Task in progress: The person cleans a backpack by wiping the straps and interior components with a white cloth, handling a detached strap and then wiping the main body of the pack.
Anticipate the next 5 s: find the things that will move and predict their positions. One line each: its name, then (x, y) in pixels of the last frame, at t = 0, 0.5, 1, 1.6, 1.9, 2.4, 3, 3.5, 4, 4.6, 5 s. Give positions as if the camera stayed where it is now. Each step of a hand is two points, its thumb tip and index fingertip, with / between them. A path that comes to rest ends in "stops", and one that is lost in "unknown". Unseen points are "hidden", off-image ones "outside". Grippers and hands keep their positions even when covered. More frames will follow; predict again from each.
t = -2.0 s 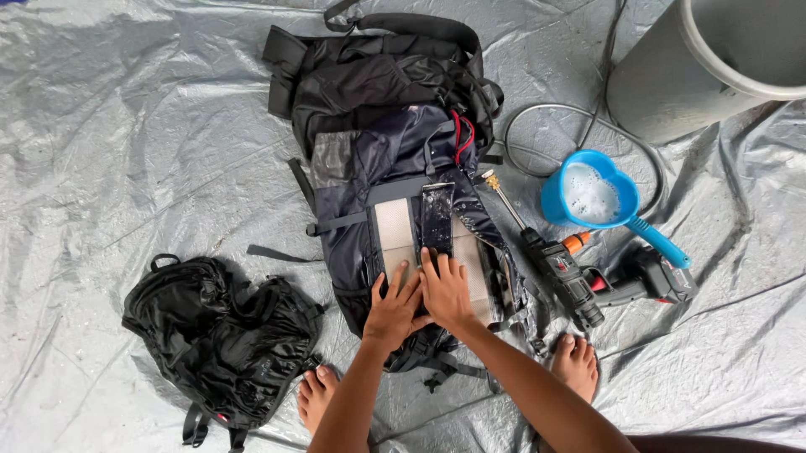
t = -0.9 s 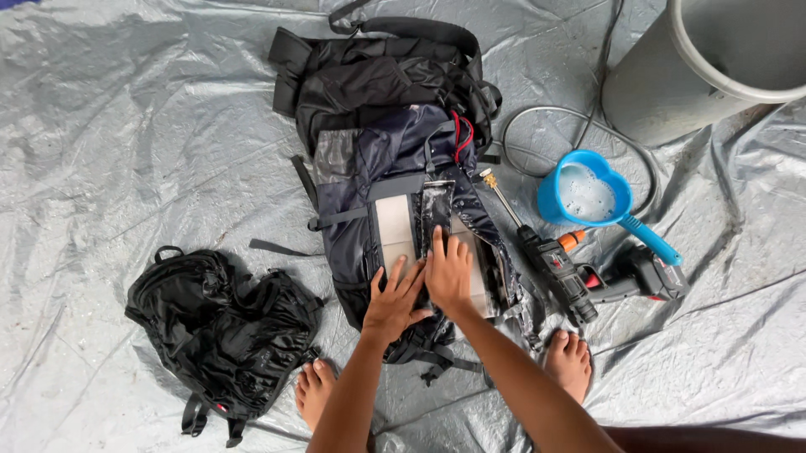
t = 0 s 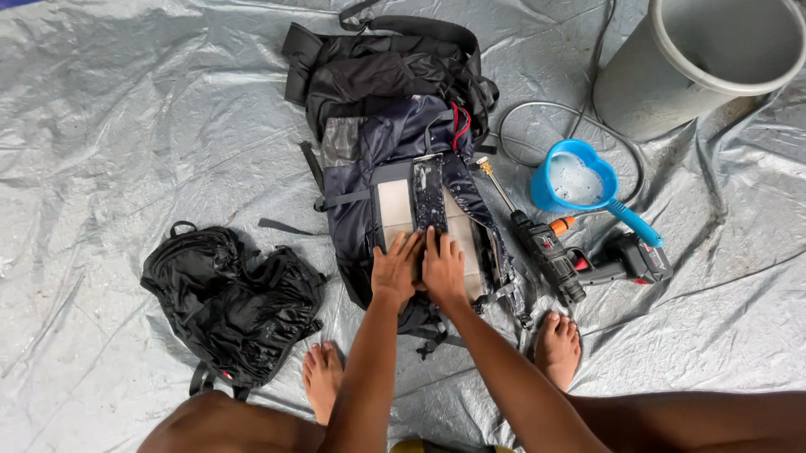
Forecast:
small dark scrub brush: (437, 249) (435, 259) (431, 257) (432, 264) (437, 228) (436, 219) (435, 188) (438, 211) (440, 242) (427, 182) (431, 234)
right hand: (427, 250)/(430, 228) (424, 262)/(426, 239) (421, 261)/(422, 238) (423, 267)/(424, 245) (426, 232)/(432, 210) (427, 224)/(431, 201) (426, 193)/(430, 169) (428, 216)/(431, 193) (430, 247)/(435, 222) (417, 190)/(417, 163) (421, 240)/(418, 217)

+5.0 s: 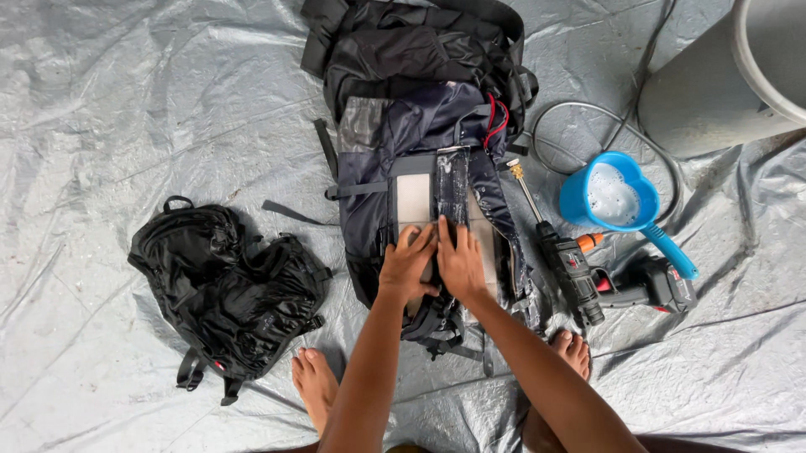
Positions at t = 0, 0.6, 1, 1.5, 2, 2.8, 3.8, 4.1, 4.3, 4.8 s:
small dark scrub brush: (451, 237) (453, 230) (458, 213) (455, 260) (459, 258) (459, 280) (468, 186) (461, 241) (460, 236) (452, 268)
left hand: (435, 293)/(437, 239) (435, 293)/(438, 235) (434, 292)/(441, 227) (435, 293)/(444, 229) (437, 293)/(443, 231) (436, 290)/(447, 234) (450, 248)/(449, 210) (437, 231)/(443, 203) (442, 252)/(444, 224) (424, 279)/(437, 251)
right hand: (439, 242)/(440, 217) (441, 238)/(446, 212) (446, 218)/(450, 194) (444, 264)/(449, 240) (447, 262)/(451, 237) (446, 287)/(452, 259) (465, 194)/(471, 156) (446, 249)/(458, 220) (447, 244)/(461, 213) (437, 270)/(454, 241)

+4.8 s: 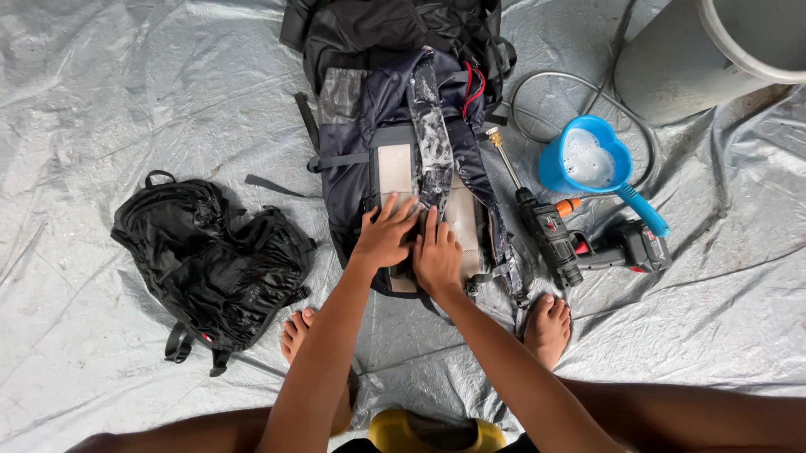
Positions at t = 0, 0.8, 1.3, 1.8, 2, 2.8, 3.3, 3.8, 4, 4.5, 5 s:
small dark scrub brush: (432, 234) (425, 230) (430, 232) (427, 220) (425, 236) (444, 185) (447, 193) (432, 219) (440, 185) (442, 189) (436, 225)
right hand: (418, 236)/(433, 207) (410, 229)/(422, 200) (413, 234)/(426, 208) (413, 219)/(428, 195) (409, 239)/(418, 212) (430, 183)/(447, 157) (433, 195)/(448, 170) (416, 218)/(428, 193) (427, 185)/(442, 159) (428, 190)/(443, 164) (420, 227)/(432, 200)

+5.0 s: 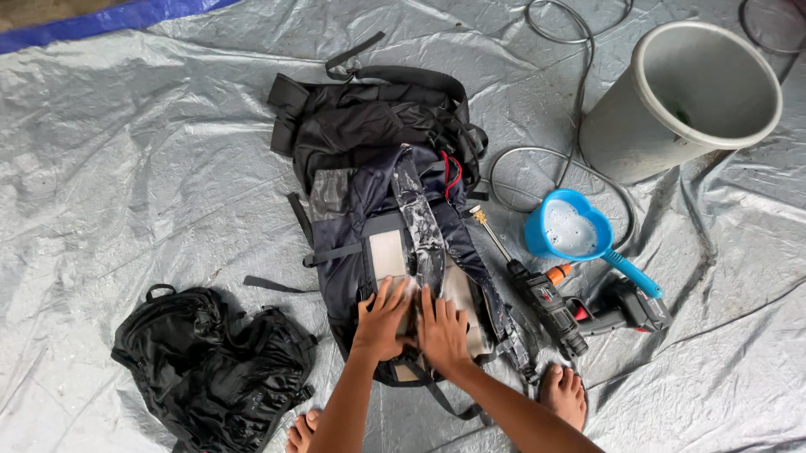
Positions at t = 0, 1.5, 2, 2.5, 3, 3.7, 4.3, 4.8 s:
small dark scrub brush: (435, 311) (424, 305) (436, 290) (433, 285) (437, 272) (425, 294) (423, 302) (429, 286)
right hand: (419, 314)/(427, 286) (411, 302)/(426, 278) (423, 288)/(436, 266) (420, 283)/(435, 262) (425, 268)/(437, 247) (415, 292)/(429, 271) (411, 305)/(423, 277) (417, 286)/(425, 264)

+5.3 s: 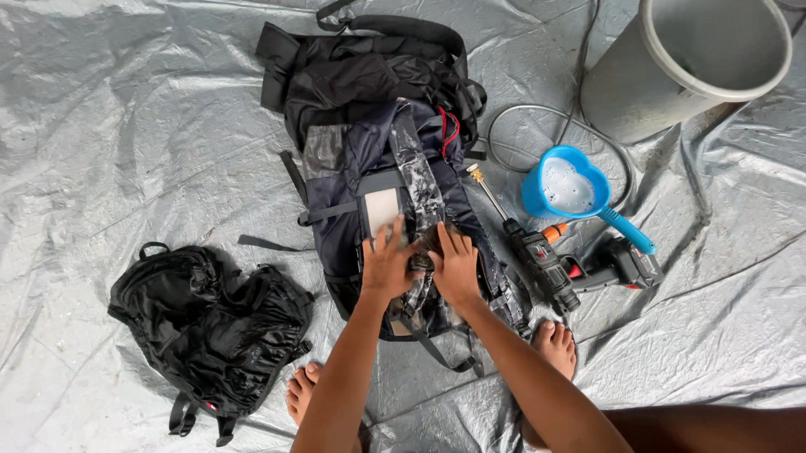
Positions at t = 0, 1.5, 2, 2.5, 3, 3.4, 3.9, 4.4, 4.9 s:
small dark scrub brush: (443, 242) (452, 275) (447, 266) (443, 265) (436, 255) (436, 259) (440, 272) (452, 272) (455, 278)
right hand: (433, 250)/(438, 222) (442, 287)/(441, 257) (446, 286)/(437, 253) (438, 281)/(435, 251) (434, 269)/(427, 242) (428, 275)/(425, 247) (433, 289)/(433, 257) (440, 288)/(443, 256) (445, 292)/(454, 262)

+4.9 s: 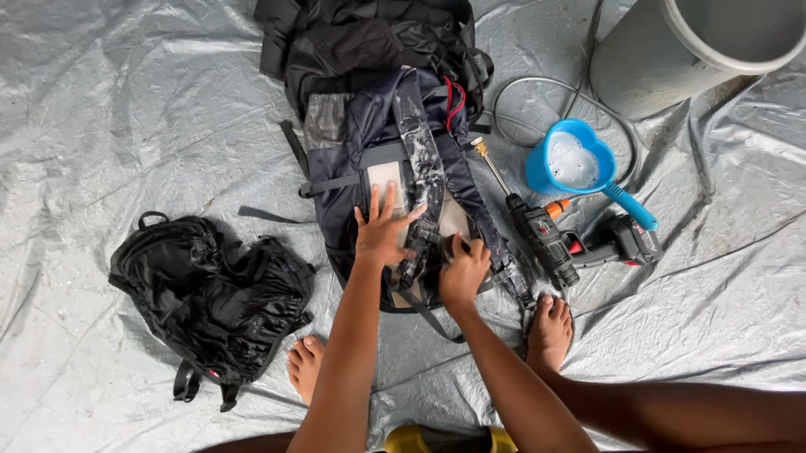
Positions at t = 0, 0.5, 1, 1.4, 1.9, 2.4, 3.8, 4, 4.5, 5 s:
small dark scrub brush: (457, 252) (458, 239) (429, 230) (417, 261) (427, 247) (427, 239) (429, 209) (426, 231) (428, 215) (431, 201)
left hand: (416, 252)/(424, 202) (415, 252)/(424, 202) (399, 249)/(422, 202) (389, 259)/(426, 207) (402, 257)/(422, 200) (400, 256)/(418, 196) (409, 261)/(415, 198) (407, 256)/(417, 193) (409, 258)/(416, 196) (413, 263)/(413, 198)
right hand: (447, 265)/(457, 236) (449, 244)/(449, 221) (416, 228)/(426, 210) (406, 257)/(422, 239) (412, 243)/(426, 223) (412, 236)/(418, 218) (415, 205)/(421, 190) (411, 231)/(418, 213) (413, 213)/(420, 196) (419, 199)/(426, 182)

